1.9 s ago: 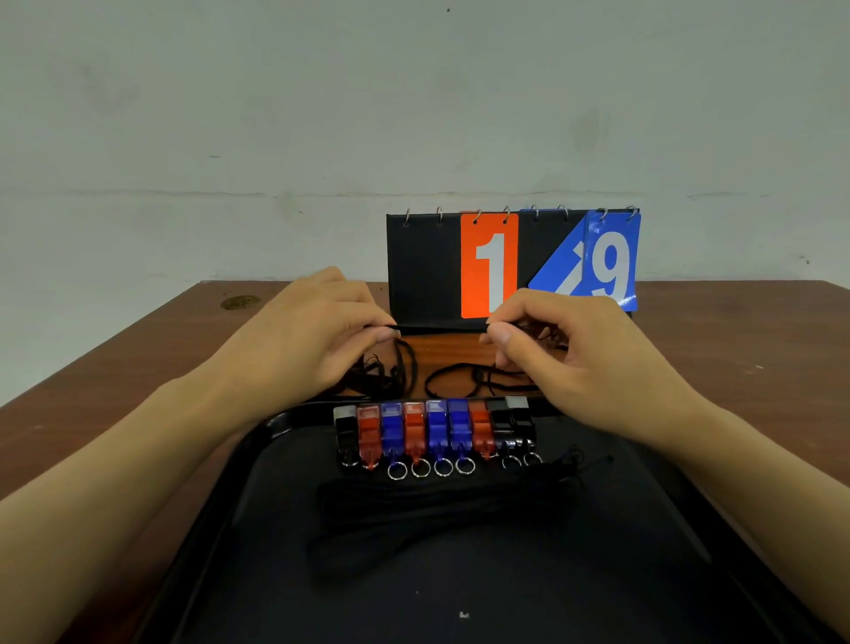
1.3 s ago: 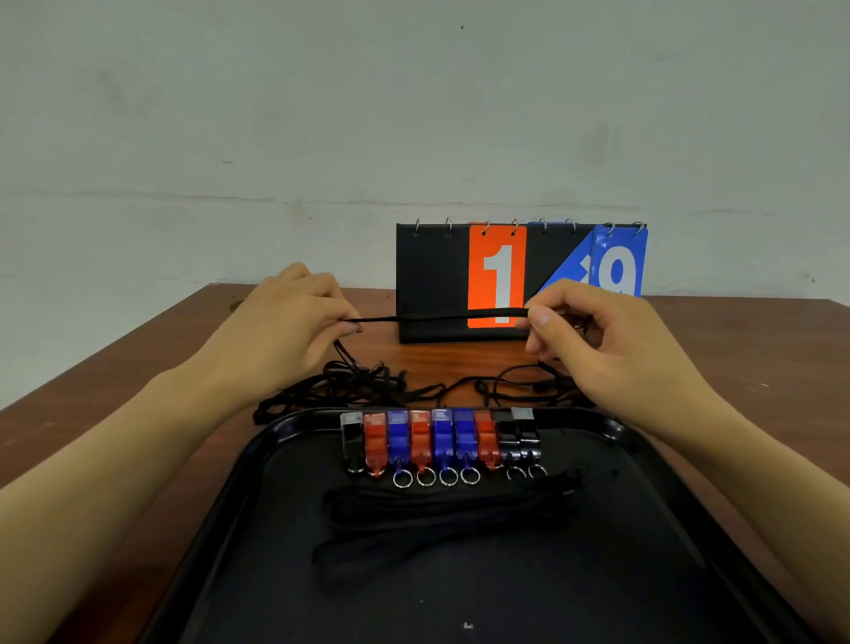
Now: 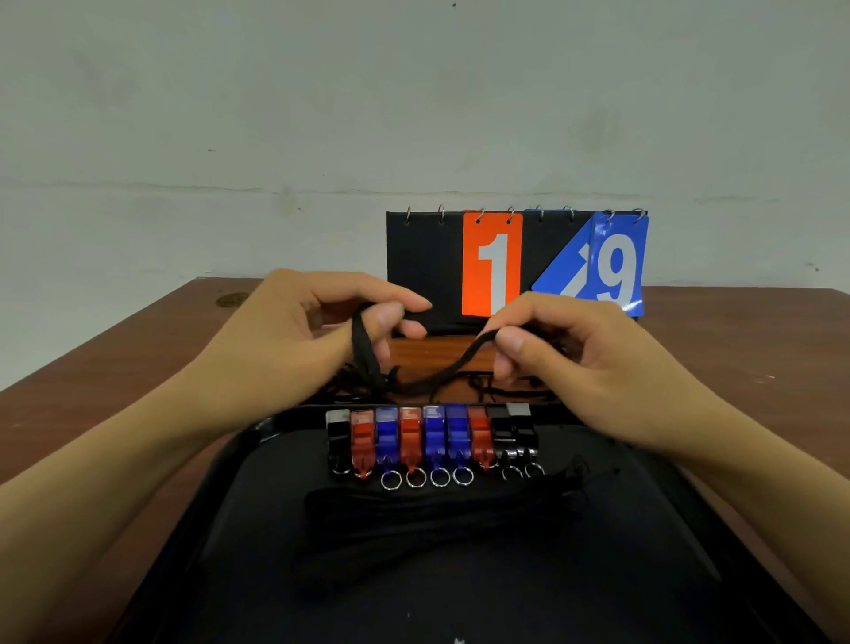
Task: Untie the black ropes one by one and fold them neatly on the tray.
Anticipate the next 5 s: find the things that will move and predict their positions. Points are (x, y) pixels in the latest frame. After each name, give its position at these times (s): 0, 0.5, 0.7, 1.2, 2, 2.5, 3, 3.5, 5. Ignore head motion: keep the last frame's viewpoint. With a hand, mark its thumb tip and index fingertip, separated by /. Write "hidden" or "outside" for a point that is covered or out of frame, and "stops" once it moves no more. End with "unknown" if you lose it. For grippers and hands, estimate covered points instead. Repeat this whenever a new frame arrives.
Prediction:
black rope: (418, 385) (427, 298) (429, 303) (432, 330) (425, 500) (442, 497) (442, 497) (442, 497) hidden
black rope: hidden hidden hidden hidden hidden (352, 376) (352, 378) (343, 360) (381, 291)
left hand: (392, 310)/(422, 302) (343, 286)/(368, 287) (337, 300)/(361, 296) (341, 336)/(330, 357) (322, 499)/(286, 510) (329, 358)/(341, 353) (329, 353)/(339, 364) (357, 326)/(375, 324) (297, 267)/(327, 281)
right hand: (498, 337)/(480, 345) (526, 312)/(517, 325) (527, 317)/(523, 331) (537, 324)/(528, 335) (525, 485)/(511, 472) (504, 411)/(509, 431) (501, 391)/(500, 416) (510, 350)/(491, 336) (544, 306)/(538, 329)

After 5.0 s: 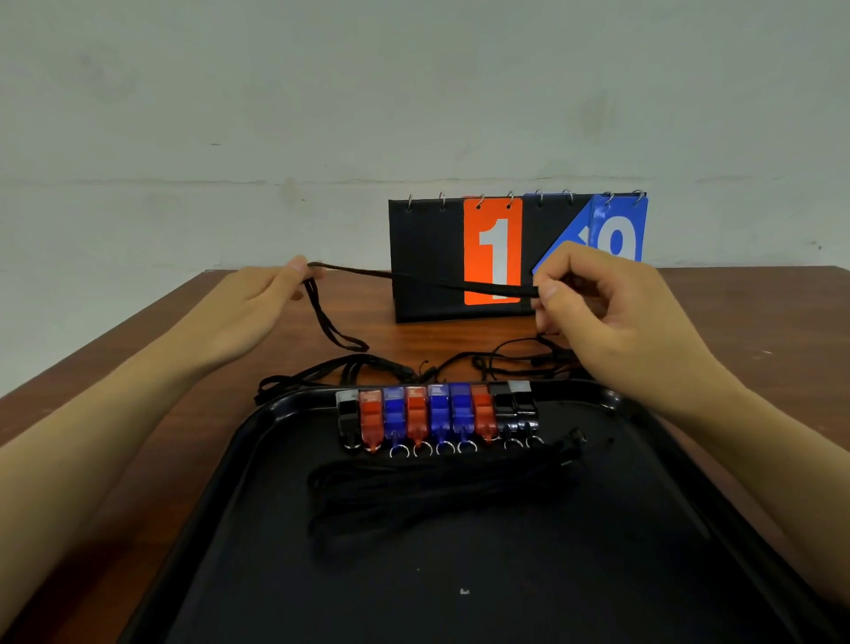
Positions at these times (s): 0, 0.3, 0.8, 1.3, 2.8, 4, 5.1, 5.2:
black rope: (385, 275) (376, 318) (418, 319) (423, 265) (440, 456) (445, 465) hidden hidden
black rope: hidden hidden hidden hidden (371, 368) (365, 340) (381, 295) (369, 289)
left hand: (304, 255)/(332, 268) (302, 201)/(359, 215) (346, 229)/(435, 230) (316, 226)/(347, 242) (348, 458)/(326, 475) (348, 315)/(361, 333) (351, 264)/(388, 298) (323, 245)/(369, 291)
right hand: (540, 284)/(535, 307) (502, 326)/(487, 337) (482, 356)/(465, 368) (539, 289)/(525, 289) (541, 434)/(538, 430) (519, 335)/(504, 349) (494, 351)/(462, 346) (494, 347)/(470, 348)

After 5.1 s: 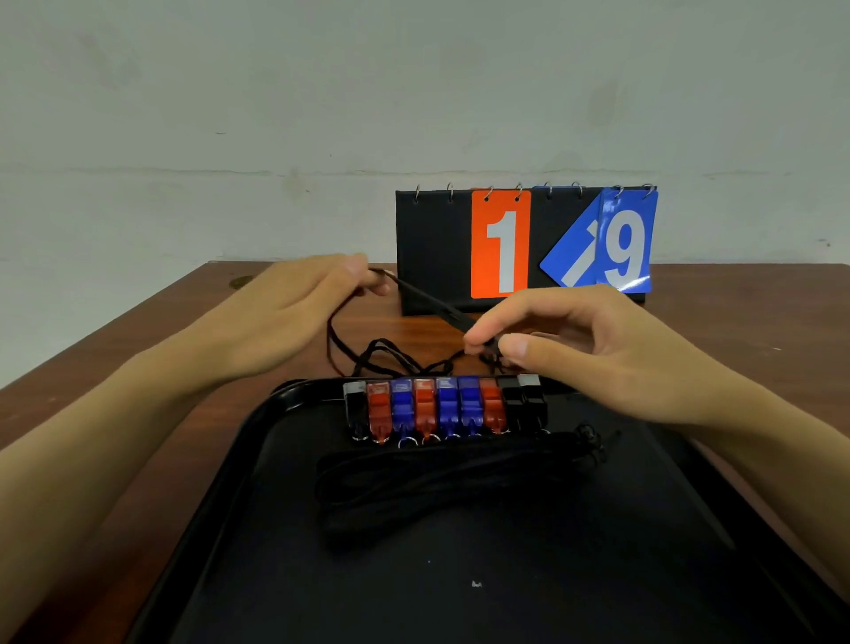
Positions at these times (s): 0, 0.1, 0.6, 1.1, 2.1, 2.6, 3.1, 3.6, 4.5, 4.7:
black rope: (392, 285) (379, 279) (362, 258) (374, 286) (345, 294) (322, 339) (410, 274) (444, 333) (454, 456) (454, 456)
left hand: (361, 253)/(398, 289) (333, 233)/(378, 281) (293, 205)/(336, 241) (286, 184)/(343, 191) (272, 168)/(368, 210) unknown
right hand: (507, 342)/(473, 338) (506, 338)/(482, 340) (516, 334)/(486, 298) (501, 349)/(484, 349) (495, 422)/(452, 413) (485, 367)/(461, 355) (531, 302)/(528, 314) (545, 335)/(535, 347) (539, 401)/(543, 421) (531, 345)/(530, 378)

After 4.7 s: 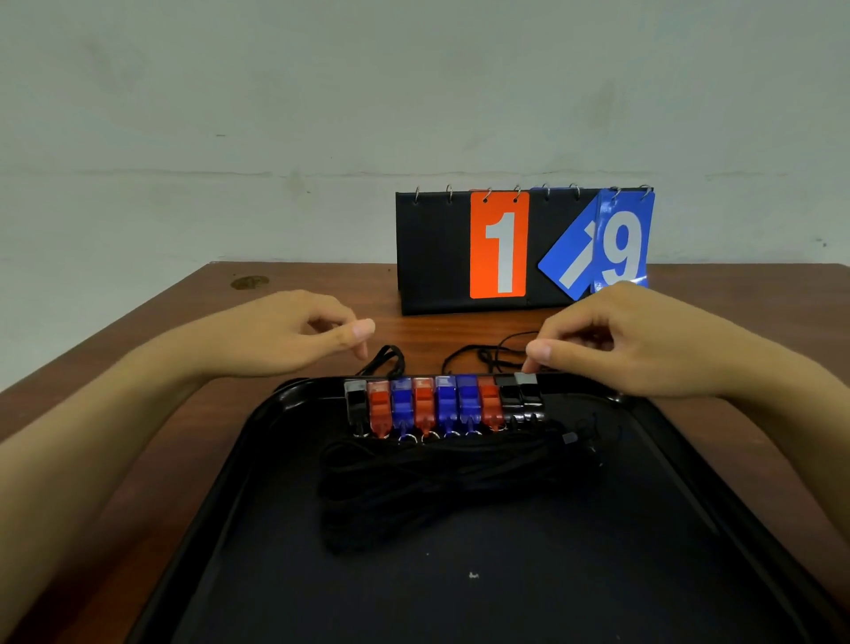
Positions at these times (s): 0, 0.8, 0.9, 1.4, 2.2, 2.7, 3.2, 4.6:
black rope: (379, 361) (351, 342) (347, 334) (353, 312) (454, 318) (441, 272) (438, 274) (469, 370)
left hand: (372, 322)/(369, 362) (369, 303)/(371, 333) (360, 295)/(371, 313) (369, 273)/(383, 262) (413, 321)/(453, 295) (318, 253)/(332, 246) (298, 252)/(304, 245) (428, 333)/(457, 320)
right hand: (528, 344)/(527, 376) (525, 348)/(512, 374) (521, 344)/(510, 368) (518, 321)/(496, 287) (464, 375)/(437, 348) (552, 265)/(562, 319) (556, 274)/(533, 311) (495, 332)/(499, 350)

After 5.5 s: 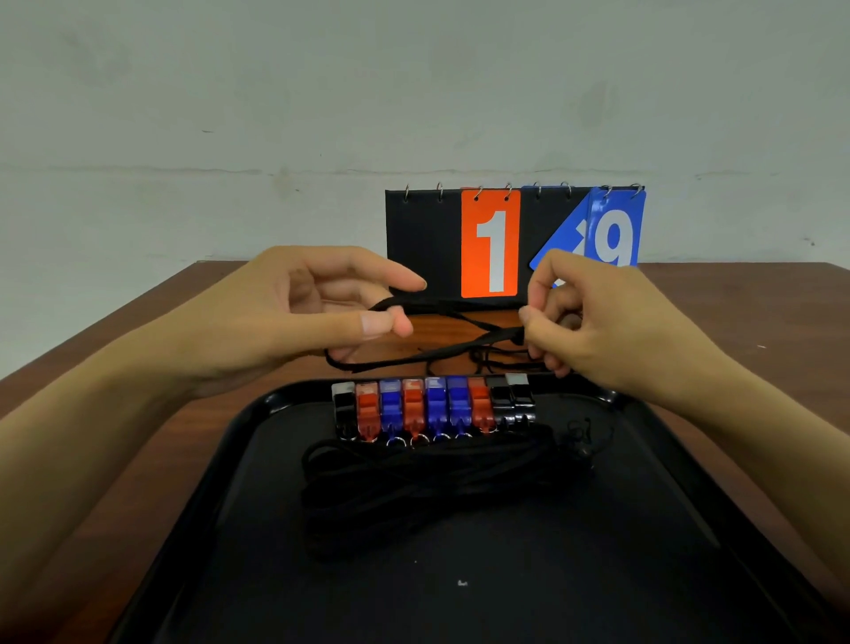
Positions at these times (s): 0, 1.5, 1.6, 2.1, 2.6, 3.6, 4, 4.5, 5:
black rope: (445, 329) (481, 346) (477, 320) (448, 310) (452, 331) (440, 310) (449, 333) (451, 450) (450, 443)
left hand: (397, 331)/(419, 292) (411, 419)/(460, 384) (396, 370)/(436, 332) (360, 328)/(390, 300) (367, 327)/(366, 341) (352, 298)/(362, 291) (355, 332)/(371, 309) (348, 472)/(378, 457) (390, 369)/(386, 396)
right hand: (519, 312)/(534, 313) (541, 288)/(531, 287) (547, 280)/(534, 283) (555, 277)/(538, 282) (540, 296)/(570, 324) (537, 314)/(537, 335) (545, 335)/(556, 358) (554, 424)/(544, 422) (595, 301)/(592, 314)

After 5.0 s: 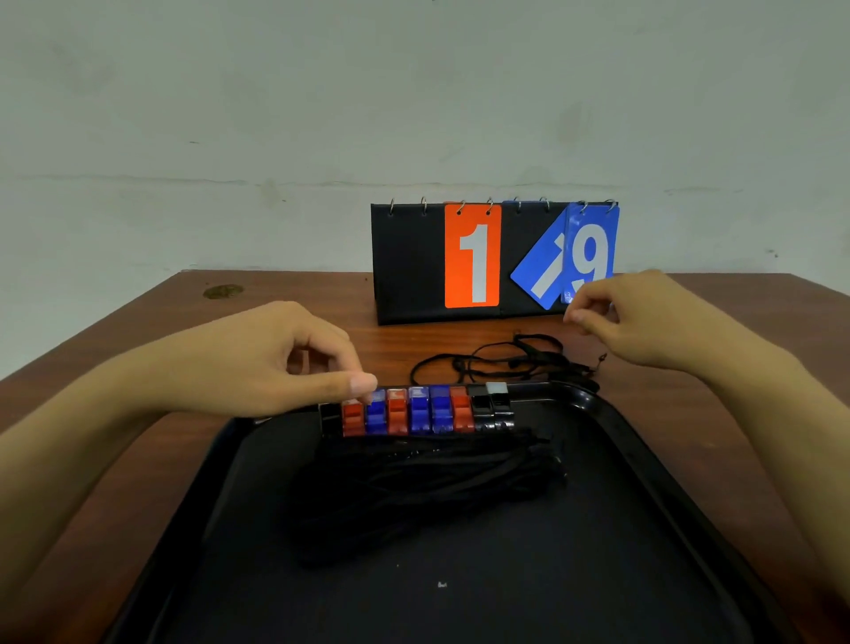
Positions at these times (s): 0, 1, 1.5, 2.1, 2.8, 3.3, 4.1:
black rope: (502, 360) (439, 319) (433, 328) (416, 306) (382, 342) (417, 336) (447, 284)
left hand: (375, 381)/(371, 407) (449, 282)/(460, 286) (391, 301)/(411, 293) (387, 273)/(394, 301) (381, 267)/(404, 263) (412, 306)/(423, 300) (375, 274)/(395, 261)
right hand: (571, 313)/(568, 325) (439, 280)/(448, 283) (483, 290)/(491, 289) (471, 281)/(478, 290) (453, 331)/(449, 336) (450, 323)/(443, 339) (519, 286)/(513, 290)

